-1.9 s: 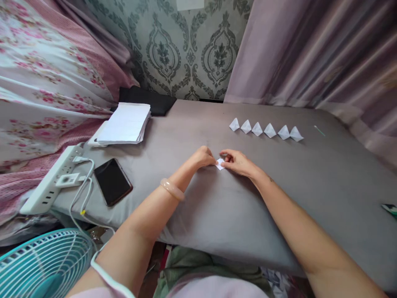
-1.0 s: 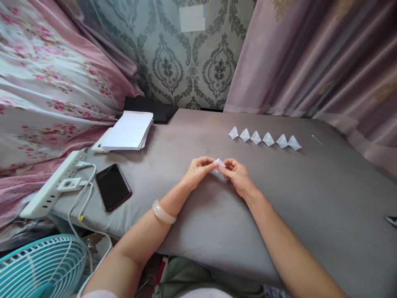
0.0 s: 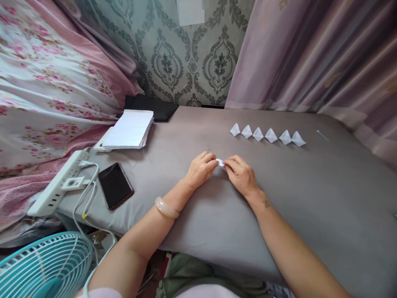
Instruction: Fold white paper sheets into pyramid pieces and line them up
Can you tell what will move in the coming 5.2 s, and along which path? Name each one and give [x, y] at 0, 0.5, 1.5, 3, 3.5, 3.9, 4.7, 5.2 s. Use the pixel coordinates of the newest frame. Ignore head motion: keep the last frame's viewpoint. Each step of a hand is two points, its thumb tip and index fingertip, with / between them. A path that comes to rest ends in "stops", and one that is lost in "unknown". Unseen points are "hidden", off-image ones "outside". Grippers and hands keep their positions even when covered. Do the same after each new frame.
left hand: [217, 163]/[218, 166] [217, 170]/[217, 172] [215, 166]/[215, 169] [224, 163]/[219, 165] [225, 159]/[223, 169] [227, 163]/[221, 171] [223, 168]/[226, 166] [223, 168]/[225, 167]
right hand: [226, 164]/[221, 165] [223, 169]/[220, 170] [220, 167]/[223, 169] [224, 164]/[221, 166] [229, 165]/[227, 173] [231, 166]/[228, 171] [225, 170]/[224, 164] [226, 167]/[222, 167]

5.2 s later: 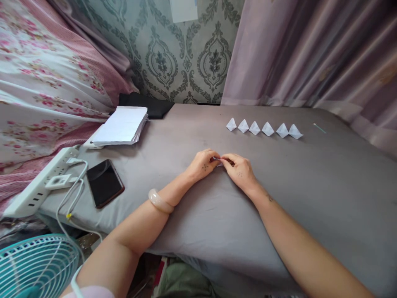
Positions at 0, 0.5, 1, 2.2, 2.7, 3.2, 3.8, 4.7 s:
folded white paper pyramid piece: [218, 160] [220, 161] [219, 161] [220, 163] [220, 162] [216, 155] [211, 156] [209, 159]
left hand: [219, 162]/[221, 161] [215, 158]/[214, 159] [207, 161]/[214, 160] [211, 162]/[216, 162] [217, 160]/[216, 163] [214, 146]/[215, 141] [212, 145]/[213, 150] [206, 148]/[209, 151]
right hand: [222, 160]/[218, 160] [228, 160]/[227, 161] [232, 163]/[224, 162] [231, 171]/[223, 172] [229, 169]/[224, 167] [223, 163]/[220, 165] [215, 169]/[214, 171] [212, 170]/[208, 169]

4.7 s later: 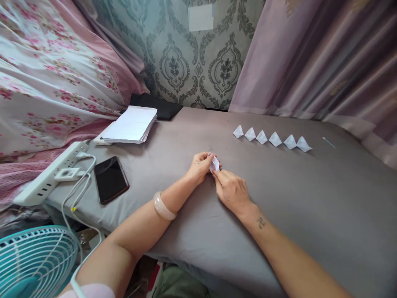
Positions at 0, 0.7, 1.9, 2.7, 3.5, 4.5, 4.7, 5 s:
folded white paper pyramid piece: [215, 165] [214, 162] [226, 129] stops
left hand: [213, 154]/[216, 157] [213, 151]/[213, 150] [207, 149]/[206, 149] [209, 152]/[207, 150] [173, 144]/[171, 143] [127, 134]/[128, 128] unknown
right hand: [217, 176]/[212, 174] [217, 174]/[213, 173] [227, 135]/[225, 137] [213, 165]/[212, 163] [211, 176]/[208, 176] stops

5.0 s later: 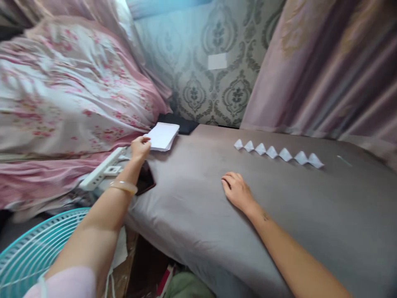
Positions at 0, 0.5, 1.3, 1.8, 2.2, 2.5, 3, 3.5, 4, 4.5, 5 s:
white paper sheet: [162, 135] [162, 135] [162, 135] [162, 135] [161, 133] [158, 134] [209, 154] [219, 169] [219, 168] [229, 166] [230, 170]
left hand: [149, 143]/[150, 140] [162, 152]/[162, 141] [162, 149]/[161, 143] [161, 148]/[161, 145] [161, 145]/[160, 147] [162, 143]/[163, 145] [195, 148]/[195, 146] [202, 181]/[203, 177] [203, 182]/[200, 175] [210, 165]/[212, 163] [224, 174]/[230, 172]
right hand: [223, 180]/[220, 181] [222, 180]/[220, 180] [222, 180]/[220, 180] [222, 180]/[219, 180] [222, 180]/[219, 180] [222, 180]/[219, 180] [235, 165]/[233, 166] [240, 180]/[234, 168] [235, 179]/[229, 177] [240, 180]/[244, 185] [239, 181]/[232, 173]

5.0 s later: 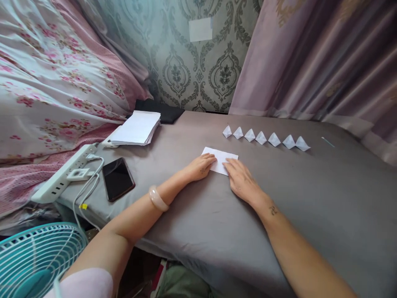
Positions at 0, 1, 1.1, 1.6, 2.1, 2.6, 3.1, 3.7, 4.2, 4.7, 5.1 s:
left hand: [214, 166]/[220, 163] [212, 154]/[211, 155] [212, 158]/[212, 158] [204, 173]/[212, 170] [210, 167]/[208, 170] [209, 165]/[207, 170] [211, 167]/[211, 166] [207, 167]/[212, 169] [211, 164]/[211, 166] [212, 158]/[208, 163] [210, 157]/[208, 163]
right hand: [231, 173]/[222, 165] [233, 157]/[238, 152] [229, 162]/[235, 154] [231, 169]/[230, 171] [234, 169]/[235, 174] [231, 165]/[235, 173] [230, 167]/[232, 166] [238, 173]/[226, 170] [230, 167]/[228, 168] [231, 159]/[234, 166] [229, 159]/[234, 167]

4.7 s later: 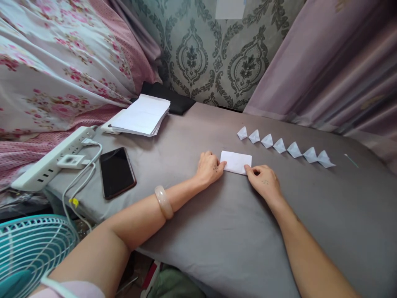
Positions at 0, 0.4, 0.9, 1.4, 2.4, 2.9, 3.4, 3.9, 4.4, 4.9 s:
left hand: [224, 163]/[219, 167] [223, 161]/[219, 167] [223, 163]/[218, 166] [223, 162]/[224, 159] [224, 166]/[228, 163] [224, 168]/[228, 163] [222, 168]/[228, 164] [224, 168]/[220, 163] [219, 162]/[221, 153] [227, 167]/[228, 167]
right hand: [246, 167]/[247, 175] [244, 166]/[248, 176] [244, 168]/[248, 176] [244, 168]/[249, 176] [226, 181]/[226, 169] [228, 182]/[236, 172] [240, 180]/[241, 182] [244, 174]/[244, 176] [242, 173]/[246, 164] [246, 170]/[257, 153]

